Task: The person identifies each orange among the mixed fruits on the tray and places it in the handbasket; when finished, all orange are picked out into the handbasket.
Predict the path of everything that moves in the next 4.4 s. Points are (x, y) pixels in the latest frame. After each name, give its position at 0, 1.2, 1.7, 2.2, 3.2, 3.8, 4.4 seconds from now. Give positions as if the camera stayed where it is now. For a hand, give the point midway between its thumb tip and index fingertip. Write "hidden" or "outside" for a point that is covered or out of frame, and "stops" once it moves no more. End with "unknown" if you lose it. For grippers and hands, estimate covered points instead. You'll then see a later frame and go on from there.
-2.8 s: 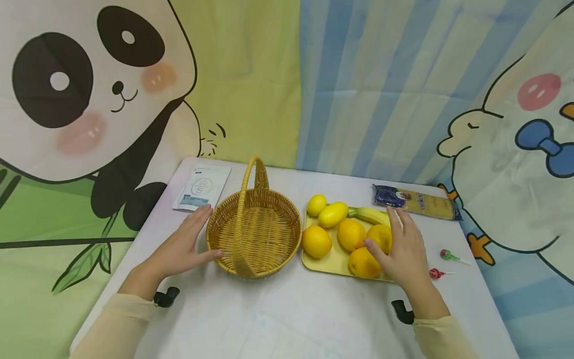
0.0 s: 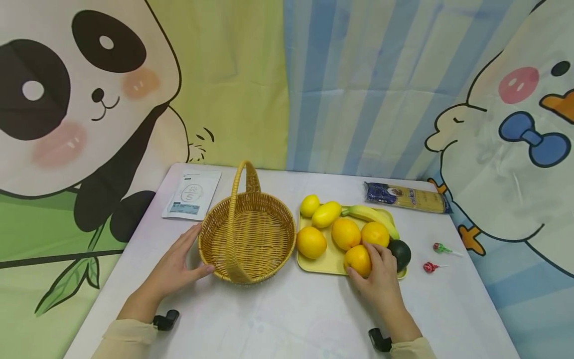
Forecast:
orange: (359, 261) (366, 266) (370, 266) (373, 263) (369, 256) (365, 252) (358, 248)
right hand: (355, 258) (361, 261) (366, 261) (368, 257) (365, 251) (358, 245) (353, 242)

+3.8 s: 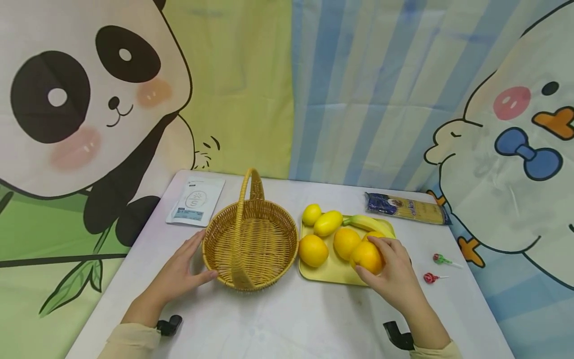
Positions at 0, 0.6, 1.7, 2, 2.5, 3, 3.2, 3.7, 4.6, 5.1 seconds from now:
orange: (367, 259) (360, 255) (351, 250) (349, 248) (342, 245) (335, 242) (332, 241) (326, 239) (313, 235) (302, 234)
right hand: (360, 253) (355, 250) (344, 246) (341, 244) (336, 241) (329, 239) (326, 238) (320, 235) (306, 232) (295, 231)

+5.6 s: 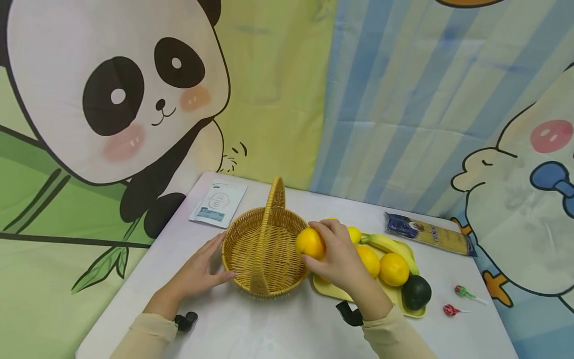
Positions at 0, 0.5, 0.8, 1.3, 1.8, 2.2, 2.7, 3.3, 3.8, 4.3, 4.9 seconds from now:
orange: (311, 244) (302, 242) (297, 241) (291, 240) (286, 238) (281, 236) (272, 237) (264, 237) (259, 239) (254, 240) (249, 242)
right hand: (303, 242) (296, 239) (290, 239) (284, 238) (279, 234) (274, 235) (266, 236) (259, 237) (251, 238) (247, 239) (241, 240)

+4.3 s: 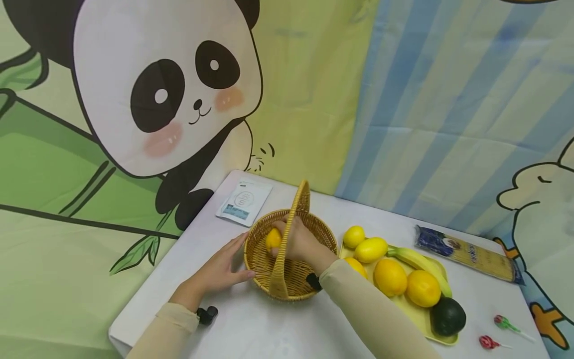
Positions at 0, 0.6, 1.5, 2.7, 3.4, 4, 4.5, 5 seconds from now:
right hand: (269, 240) (264, 241) (260, 242) (281, 222) (310, 211) (340, 210) (362, 215) (375, 223)

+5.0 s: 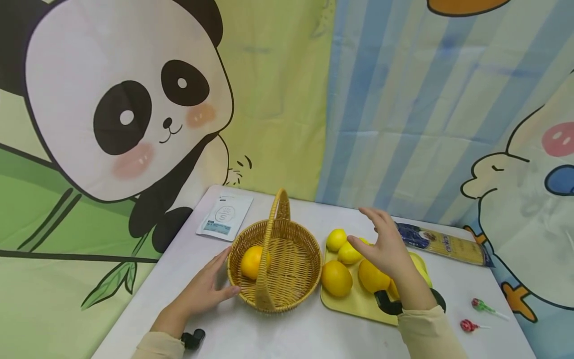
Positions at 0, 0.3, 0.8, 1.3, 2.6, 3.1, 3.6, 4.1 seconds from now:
right hand: (352, 224) (357, 232) (355, 245) (349, 258) (336, 276) (334, 278) stops

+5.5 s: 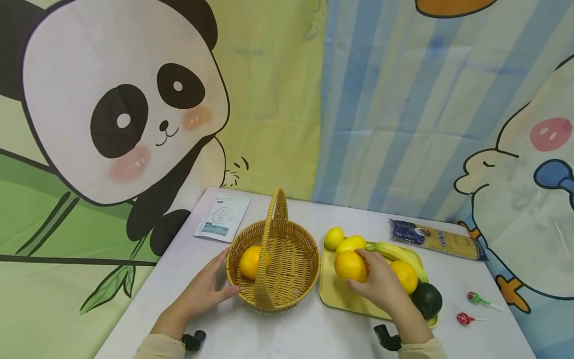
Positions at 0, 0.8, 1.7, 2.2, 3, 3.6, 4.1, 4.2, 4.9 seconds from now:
orange: (351, 267) (352, 260) (342, 244) (332, 236) (312, 227) (296, 223) (287, 226) (285, 226) (273, 232)
right hand: (350, 267) (350, 257) (341, 242) (330, 236) (309, 226) (294, 223) (284, 226) (283, 226) (272, 231)

